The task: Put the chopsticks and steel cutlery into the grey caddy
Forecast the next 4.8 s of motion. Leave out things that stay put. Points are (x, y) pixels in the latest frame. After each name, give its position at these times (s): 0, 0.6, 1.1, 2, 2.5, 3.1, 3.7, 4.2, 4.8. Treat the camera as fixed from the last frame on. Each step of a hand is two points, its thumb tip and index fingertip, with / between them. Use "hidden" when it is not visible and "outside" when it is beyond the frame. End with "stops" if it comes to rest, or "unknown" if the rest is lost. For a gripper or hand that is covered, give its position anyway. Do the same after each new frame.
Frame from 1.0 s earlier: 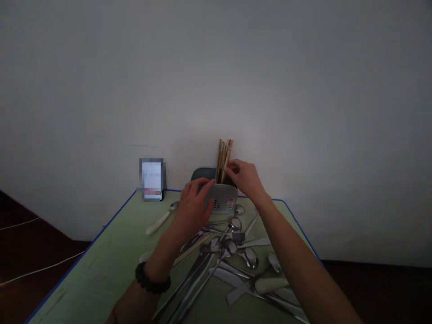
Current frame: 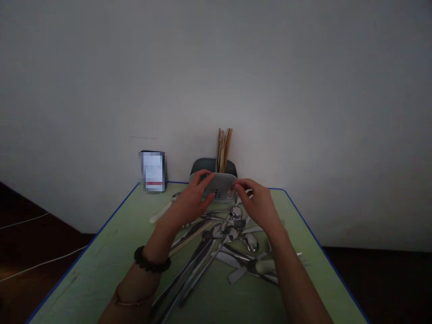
wrapped pale disposable chopsticks: (190, 238) (190, 238) (190, 244) (195, 241) (213, 228) (218, 211) (228, 195) (236, 186) (278, 152)
left hand: (213, 195)/(218, 175) (199, 232)/(195, 225) (190, 239)/(189, 228) (205, 223)/(201, 228) (215, 222)/(210, 227) (213, 223)/(213, 226) (211, 225)/(206, 235) (208, 220)/(210, 228) (200, 187)/(201, 178)
right hand: (237, 186)/(233, 186) (227, 221)/(224, 216) (225, 220)/(222, 215) (227, 206)/(225, 206) (229, 188)/(233, 183) (229, 185)/(228, 187) (232, 184)/(230, 186) (246, 171)/(241, 174) (284, 149)/(279, 149)

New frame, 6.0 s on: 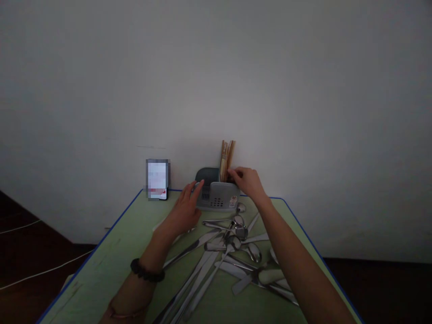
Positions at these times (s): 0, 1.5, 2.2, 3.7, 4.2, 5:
wrapped pale disposable chopsticks: (225, 168) (232, 175) stops
right hand: (228, 170)/(230, 178) (243, 182)/(247, 175) (234, 161)/(232, 163) (219, 166)/(223, 166) (221, 166)/(226, 166) (234, 180)/(240, 171)

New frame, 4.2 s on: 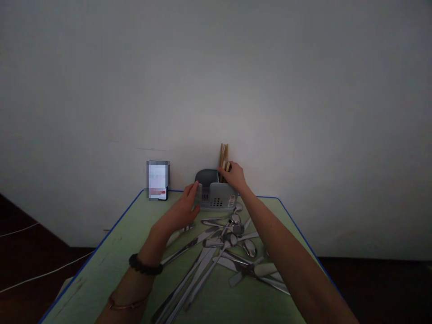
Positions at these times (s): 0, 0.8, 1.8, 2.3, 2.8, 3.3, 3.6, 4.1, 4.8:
steel spoon: (222, 220) (222, 220) (222, 222) (221, 226) (224, 220) (231, 214) (234, 210) (231, 200) (218, 191)
left hand: (197, 204)/(199, 182) (196, 204)/(196, 181) (207, 225)/(213, 224) (199, 232)/(204, 234) (219, 225)/(214, 232) (228, 221)/(228, 230) (217, 224)/(215, 237) (215, 221)/(210, 229) (200, 196)/(200, 195)
right hand: (218, 167)/(224, 167) (231, 180)/(236, 172) (241, 230)/(241, 225) (241, 234)/(238, 232) (236, 214)/(235, 222) (245, 206)/(241, 213) (251, 202)/(248, 210) (247, 194)/(240, 199) (239, 190)/(233, 187)

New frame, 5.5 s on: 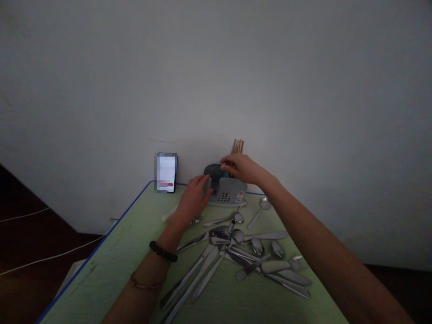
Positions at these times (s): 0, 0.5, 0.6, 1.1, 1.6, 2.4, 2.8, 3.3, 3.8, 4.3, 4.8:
steel spoon: (223, 173) (220, 176) (219, 175) (219, 163) (220, 169) (224, 196) (229, 182) (235, 159) (223, 174) (223, 173) (228, 168)
left hand: (210, 188)/(210, 175) (209, 189)/(211, 175) (208, 189)/(211, 175) (211, 188)/(210, 174) (204, 174)/(202, 174) (223, 187)/(216, 188) (223, 194)/(224, 195) (210, 180)/(212, 171) (209, 191)/(211, 175) stops
right hand: (222, 166)/(220, 164) (217, 172)/(219, 169) (215, 171)/(220, 170) (223, 155)/(223, 157) (240, 160)/(239, 167) (221, 191)/(224, 197) (230, 173)/(233, 177) (247, 147)/(244, 153) (222, 169)/(222, 167) (224, 166)/(223, 163) (228, 162)/(227, 160)

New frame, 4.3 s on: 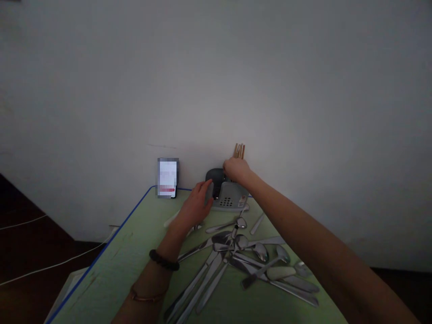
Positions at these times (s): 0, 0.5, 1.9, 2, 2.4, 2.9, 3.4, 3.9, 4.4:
steel spoon: (225, 177) (229, 172) (226, 178) (223, 176) (225, 178) (227, 175) (214, 192) (213, 204) (217, 195)
left hand: (211, 197)/(212, 179) (211, 198)/(212, 179) (226, 173)/(225, 172) (223, 168)/(222, 168) (205, 166)/(200, 167) (211, 186)/(211, 180) (209, 187)/(210, 183) stops
right hand: (225, 170)/(225, 167) (229, 166)/(229, 164) (243, 203)/(238, 202) (243, 201)/(238, 201) (242, 188)/(240, 177) (230, 169)/(229, 170) (217, 193)/(216, 191) (219, 205)/(216, 203) (217, 191)/(216, 191)

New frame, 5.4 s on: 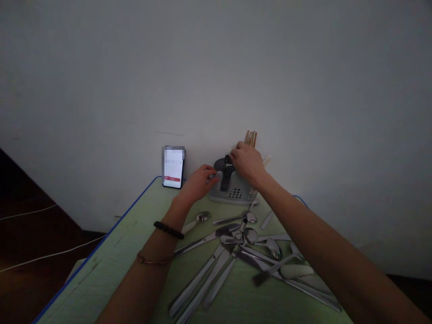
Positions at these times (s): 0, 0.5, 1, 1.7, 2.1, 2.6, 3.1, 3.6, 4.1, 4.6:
wrapped pale disposable chopsticks: (264, 165) (267, 168) (269, 171) (257, 168) (252, 163) (261, 167) stops
steel spoon: (228, 166) (243, 157) (230, 143) (235, 164) (232, 168) (226, 168) (218, 168) stops
left hand: (218, 177)/(218, 175) (223, 162)/(221, 157) (213, 128)/(204, 128) (239, 153)/(238, 151) (237, 158)/(236, 159) (229, 160)/(231, 157) (220, 158)/(217, 154) (221, 157)/(219, 151) (216, 161)/(215, 156) (242, 232)/(242, 227)
right hand: (231, 153)/(232, 156) (271, 150)/(265, 152) (277, 160)/(271, 161) (257, 169)/(252, 169) (253, 165)/(252, 168) (265, 175)/(265, 171) (261, 181)/(261, 175) (261, 183)/(260, 176) (259, 189)/(259, 182) (269, 221)/(264, 212)

